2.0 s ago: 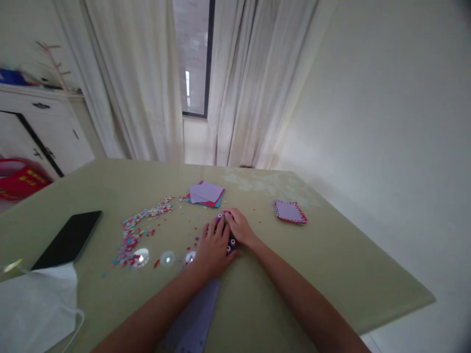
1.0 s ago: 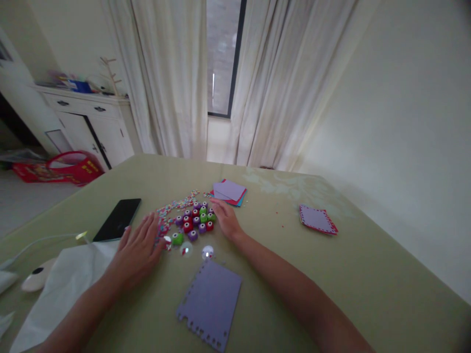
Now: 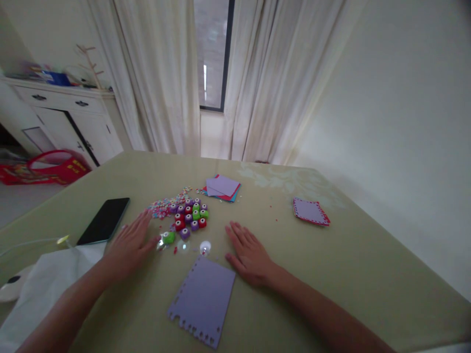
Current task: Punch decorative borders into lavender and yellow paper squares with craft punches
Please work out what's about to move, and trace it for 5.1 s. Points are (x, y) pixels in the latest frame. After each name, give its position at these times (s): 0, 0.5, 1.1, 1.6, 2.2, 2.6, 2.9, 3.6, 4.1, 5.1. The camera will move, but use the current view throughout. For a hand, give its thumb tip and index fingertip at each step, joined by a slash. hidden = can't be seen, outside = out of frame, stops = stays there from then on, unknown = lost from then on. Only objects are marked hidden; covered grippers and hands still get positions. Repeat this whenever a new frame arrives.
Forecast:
lavender paper square with punched edges: (204, 299) (202, 300) (211, 328) (191, 216) (176, 205) (194, 217) (204, 224) (206, 229) (209, 230) (217, 230)
red craft punch: (202, 224) (202, 224) hidden hidden (203, 229) (224, 244) (225, 243) (226, 243) (226, 242) (223, 248)
left hand: (156, 234)/(150, 213) (172, 235)/(177, 225) (209, 228)/(207, 229) (187, 224)/(194, 227) (188, 217)/(187, 221) (203, 230)/(201, 231) (212, 240)/(210, 243) (212, 244)/(209, 246) (215, 245)/(214, 252) (216, 245)/(208, 260)
right hand: (228, 257)/(226, 228) (205, 267)/(201, 247) (232, 341)/(221, 339) (197, 245)/(192, 230) (202, 232)/(200, 228) (223, 241)/(224, 236) (219, 247)/(224, 239) (216, 254)/(228, 239) (220, 246)/(224, 244) (218, 245)/(217, 257)

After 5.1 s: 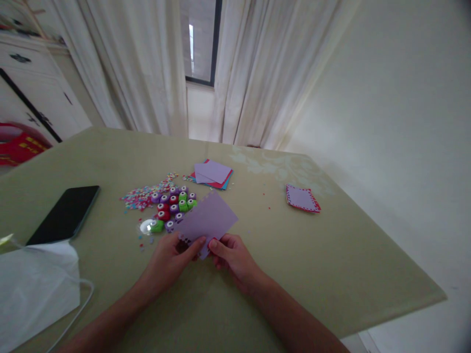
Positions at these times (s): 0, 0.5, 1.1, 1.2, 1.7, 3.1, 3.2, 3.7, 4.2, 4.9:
lavender paper square with punched edges: (207, 222) (206, 222) (185, 208) (176, 201) (152, 191) (195, 209) (194, 209) (191, 216) (193, 221) (193, 223)
red craft punch: (214, 243) (213, 243) (233, 227) (231, 225) (228, 222) stops
purple craft punch: hidden hidden hidden hidden (183, 226) (210, 234) (210, 234) (210, 232) (207, 233) (203, 240)
left hand: (206, 239)/(197, 254) (205, 241)/(198, 256) (188, 224)/(183, 237) (180, 219)/(177, 232) (164, 206)/(165, 221) (197, 232)/(191, 246) (197, 232)/(191, 246) (197, 236)/(194, 248) (200, 240)/(199, 239) unknown
right hand: (208, 240)/(207, 250) (208, 243)/(206, 252) (230, 224)/(229, 223) (233, 221)/(233, 214) (185, 229)/(180, 221) (197, 245)/(212, 227) (197, 245)/(212, 227) (201, 241)/(214, 226) (206, 234)/(208, 230) (202, 238)/(204, 242)

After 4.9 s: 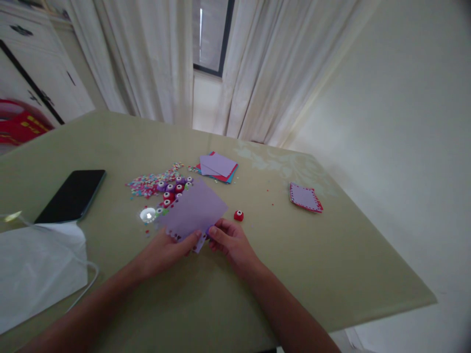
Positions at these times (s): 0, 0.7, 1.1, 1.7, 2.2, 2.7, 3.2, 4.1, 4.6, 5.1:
lavender paper square with punched edges: (200, 213) (200, 215) (203, 216) (185, 201) (146, 180) (160, 189) (170, 196) (186, 210) (186, 213) (189, 218)
purple craft punch: (211, 230) (210, 233) (210, 232) (221, 229) (235, 222) (238, 216) (240, 211) stops
purple craft punch: (176, 215) (176, 215) (176, 215) (176, 215) (176, 215) (176, 215) (195, 237) (215, 222) stops
right hand: (209, 228)/(209, 233) (208, 230)/(205, 236) (207, 230)/(204, 236) (208, 234)/(213, 227) (224, 223)/(229, 211) (208, 211)/(211, 195) (192, 246)/(193, 227) (205, 235)/(213, 219) (204, 235)/(211, 220) (205, 227)/(212, 223)

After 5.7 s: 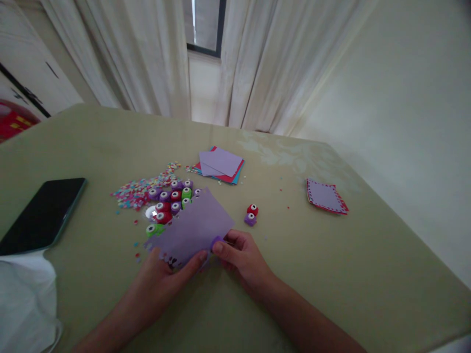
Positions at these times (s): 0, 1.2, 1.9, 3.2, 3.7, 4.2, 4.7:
lavender paper square with punched edges: (191, 230) (182, 225) (216, 283) (186, 225) (198, 234) stops
purple craft punch: (217, 244) (223, 244) hidden (239, 219) stops
green craft punch: (198, 202) (198, 202) (198, 202) (227, 246) (224, 249) stops
left hand: (205, 250)/(207, 244) (201, 245)/(203, 243) (215, 288)/(221, 292) (199, 247)/(200, 261) (204, 253)/(200, 277) (204, 256)/(197, 281) (205, 256)/(199, 281)
right hand: (211, 246)/(212, 248) (211, 249)/(218, 240) (201, 217)/(197, 200) (213, 258)/(227, 239) (217, 254)/(215, 247) (221, 255)/(215, 253) (221, 257)/(214, 255)

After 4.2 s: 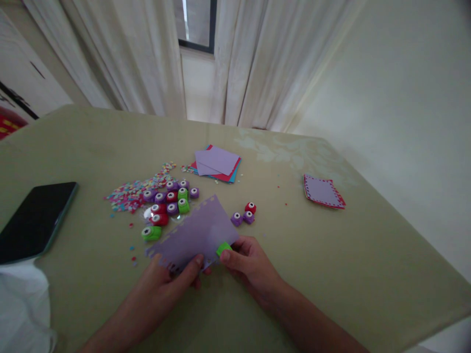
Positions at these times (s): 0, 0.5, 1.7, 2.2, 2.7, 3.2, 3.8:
lavender paper square with punched edges: (197, 235) (198, 235) hidden (190, 221) (176, 219) (185, 223) (188, 233)
green craft punch: (224, 251) (223, 252) hidden hidden (228, 223) stops
green craft punch: (183, 206) (183, 206) (183, 206) (198, 230) (217, 262) (224, 250) (228, 250)
right hand: (219, 256)/(214, 253) (219, 257)/(212, 255) (214, 224)/(207, 211) (209, 230)/(209, 228) (214, 277)/(220, 252) (221, 260)/(226, 238) (220, 267)/(221, 245)

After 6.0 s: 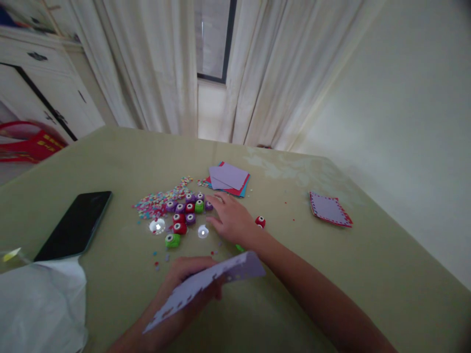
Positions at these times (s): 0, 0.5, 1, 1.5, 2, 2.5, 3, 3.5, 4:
lavender paper square with punched edges: (206, 282) (185, 232) (200, 247) (200, 248) (200, 248) (203, 253) (204, 255) (208, 255) (211, 256)
purple craft punch: (208, 206) (256, 242) (248, 261) (248, 263) (250, 262) (253, 259) (254, 262) stops
left hand: (222, 275)/(219, 295) (210, 250)/(205, 272) (220, 267)/(216, 285) (221, 267)/(215, 284) (220, 267)/(215, 285) (220, 272)/(216, 285) (220, 274)/(216, 284) (222, 276)/(219, 288) (224, 279)/(220, 290)
right hand: (210, 216)/(207, 200) (252, 249)/(250, 232) (236, 279)/(247, 255) (235, 279)/(246, 253) (235, 280)/(247, 255) (241, 275)/(251, 252) (247, 275)/(254, 259) (253, 261)/(246, 262) (253, 265)/(252, 266)

